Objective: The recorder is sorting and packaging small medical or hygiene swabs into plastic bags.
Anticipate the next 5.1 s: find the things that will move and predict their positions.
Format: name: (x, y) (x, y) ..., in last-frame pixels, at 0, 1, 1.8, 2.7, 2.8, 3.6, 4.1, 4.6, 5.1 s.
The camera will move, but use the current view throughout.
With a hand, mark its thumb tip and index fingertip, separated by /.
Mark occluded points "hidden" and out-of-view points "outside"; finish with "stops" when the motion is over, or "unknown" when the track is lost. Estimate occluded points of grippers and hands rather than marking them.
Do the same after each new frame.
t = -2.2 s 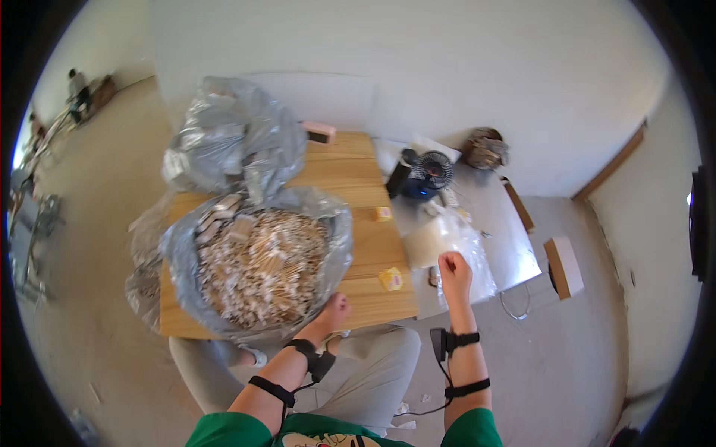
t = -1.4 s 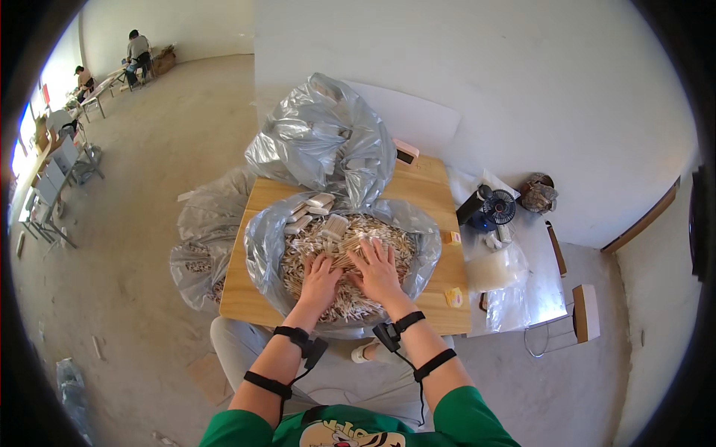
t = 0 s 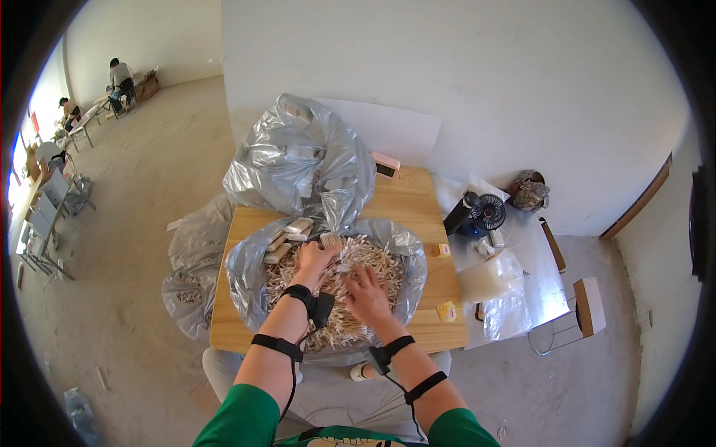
clear plastic swab packet: (330, 241) (341, 290) (340, 312) (337, 314) (335, 314) (338, 312) (348, 314) stops
left hand: (338, 248)/(321, 247) (321, 298)/(324, 304) (341, 316)/(337, 322) (336, 318)/(333, 321) (336, 319)/(332, 321) (337, 321)/(331, 325) (331, 319)/(327, 321) (340, 323)/(335, 323) (339, 324)/(335, 323)
right hand: (349, 295)/(349, 276) (348, 288)/(352, 277) (345, 323)/(347, 310) (340, 321)/(345, 312) (340, 321)/(344, 312) (341, 323)/(347, 314) (356, 316)/(364, 310) (345, 322)/(354, 316) (346, 321)/(354, 316)

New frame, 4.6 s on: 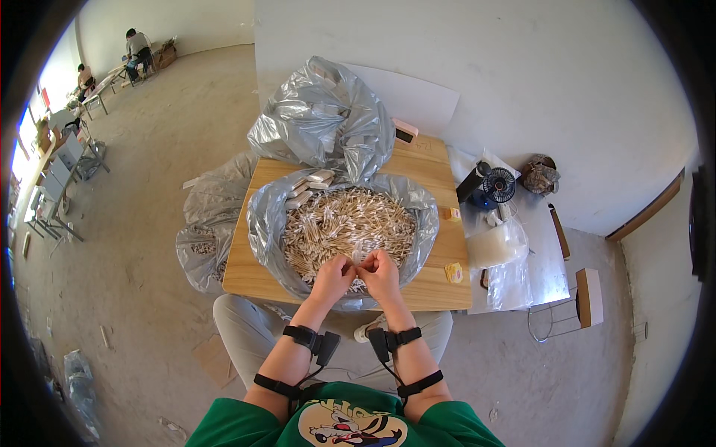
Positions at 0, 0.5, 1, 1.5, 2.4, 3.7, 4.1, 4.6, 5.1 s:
clear plastic swab packet: (358, 261) (358, 261) (358, 259) (355, 256) (359, 247) (353, 245) (354, 239) (355, 244) (333, 244)
yellow paper label: hidden hidden hidden hidden (354, 241) (353, 249) (354, 245) (358, 245) (330, 245)
left hand: (354, 268)/(349, 267) (353, 268)/(349, 267) (355, 267)/(352, 266) (354, 259)/(348, 258) (350, 251)/(340, 242) (336, 224)/(339, 230) (348, 232)/(343, 232) (335, 231)/(335, 241) (317, 228)/(314, 239)
right hand: (358, 267)/(367, 262) (359, 267)/(367, 262) (363, 262)/(367, 255) (366, 261)/(371, 252) (374, 255)/(374, 248) (365, 228)/(361, 231) (366, 219)/(365, 219) (379, 236)/(374, 242) (388, 225)/(390, 233)

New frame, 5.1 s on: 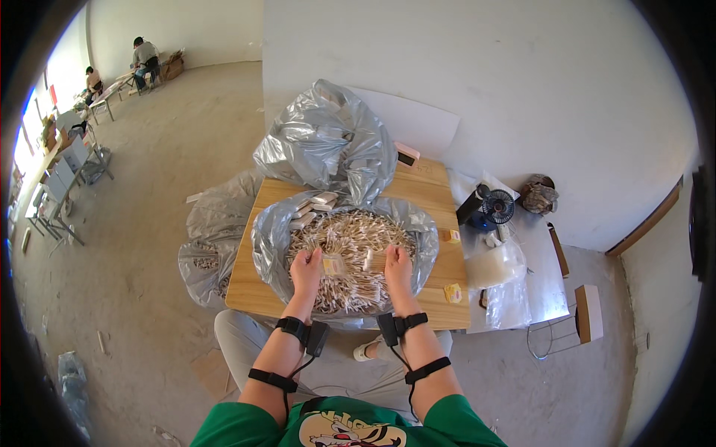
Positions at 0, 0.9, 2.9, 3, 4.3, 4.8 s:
clear plastic swab packet: (335, 265) (315, 270) hidden hidden hidden hidden
clear plastic swab packet: hidden hidden hidden hidden (318, 215) (359, 227)
left hand: (320, 249)/(316, 260) (293, 257)/(298, 264) (385, 265)/(386, 261) (370, 255)/(370, 250) (316, 228)/(312, 208) (356, 237)/(343, 219)
right hand: (388, 248)/(390, 255) (365, 278)/(367, 270) (403, 306)/(416, 291) stops

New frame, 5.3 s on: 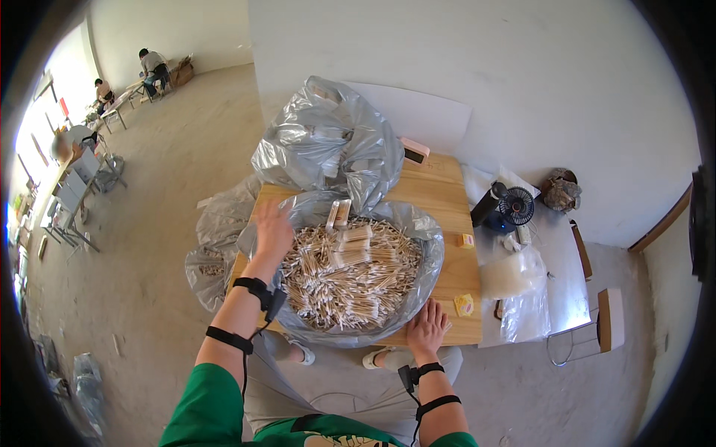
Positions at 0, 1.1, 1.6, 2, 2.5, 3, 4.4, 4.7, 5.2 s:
clear plastic swab packet: (350, 258) (361, 278) (342, 307) (348, 311) (351, 312) (351, 300) (351, 303) (349, 311) (345, 311)
left hand: (290, 227)/(288, 208) (344, 285)/(339, 273) (337, 299)/(337, 307) (347, 312)/(343, 315) (346, 316)/(340, 317) (340, 302)/(331, 297) (332, 286)/(333, 292) (336, 293)/(332, 303) (333, 294)/(325, 302)
right hand: (415, 316)/(427, 301) (368, 278)/(378, 263) (354, 298)/(365, 287) (351, 316)/(350, 305) (352, 316)/(358, 302) (372, 307)/(370, 300) (368, 293)/(366, 298) (366, 294)/(364, 300) (360, 296)/(357, 303)

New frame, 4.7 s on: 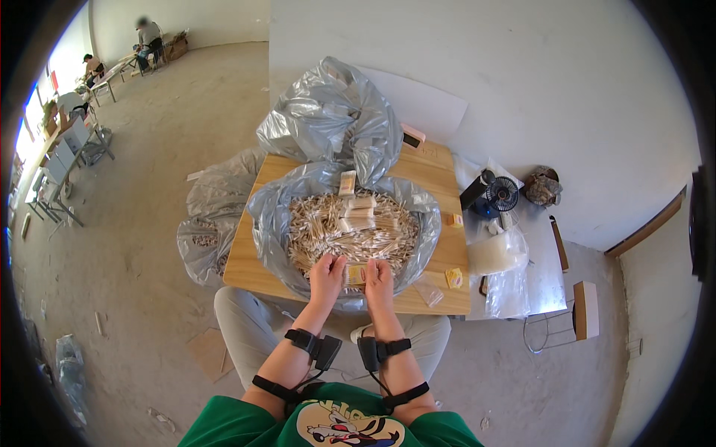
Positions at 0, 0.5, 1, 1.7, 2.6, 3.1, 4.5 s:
clear plastic swab packet: (355, 275) (350, 276) (336, 258) (298, 252) (311, 256) (377, 278) hidden
yellow paper label: (355, 275) (348, 276) (347, 257) (331, 246) (400, 257) (452, 276) (455, 278)
left hand: (344, 256)/(339, 266) (340, 258)/(331, 267) (318, 242)/(311, 252) (276, 238)/(276, 253) (278, 240)/(285, 252) (353, 253)/(355, 268) (347, 228)/(348, 217)
right hand: (371, 259)/(368, 266) (364, 261)/(361, 269) (374, 245)/(375, 257) (335, 249)/(346, 248) (403, 256)/(401, 261) (455, 277)/(457, 280) (409, 288)/(419, 273)

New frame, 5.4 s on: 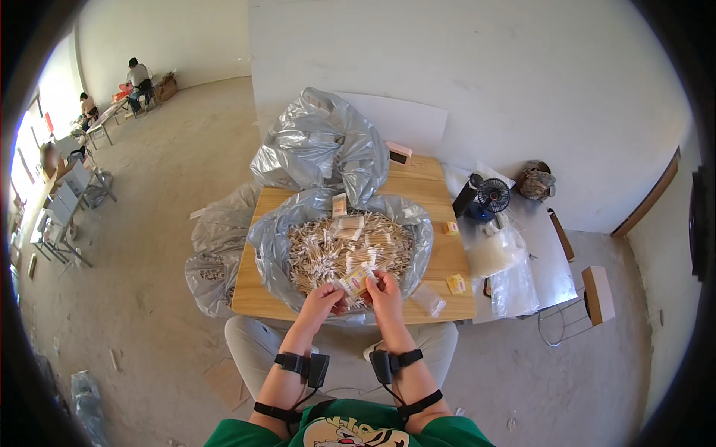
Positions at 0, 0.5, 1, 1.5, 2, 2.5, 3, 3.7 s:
clear plastic swab packet: (357, 280) (352, 292) (354, 287) (356, 283) (345, 280) (343, 267) (349, 279) (341, 279)
left hand: (342, 289)/(344, 298) (353, 289)/(351, 297) (351, 293)/(345, 297) (343, 280)/(335, 275) (348, 283)/(340, 281) (335, 266)/(331, 272) (336, 267)/(334, 280) (323, 265)/(317, 277)
right hand: (368, 280)/(370, 275) (357, 297)/(357, 284) (366, 293)/(370, 280) (375, 286)/(373, 281) (352, 280)/(352, 274) (360, 267)/(361, 267) (361, 269)/(360, 274) (372, 260)/(373, 270)

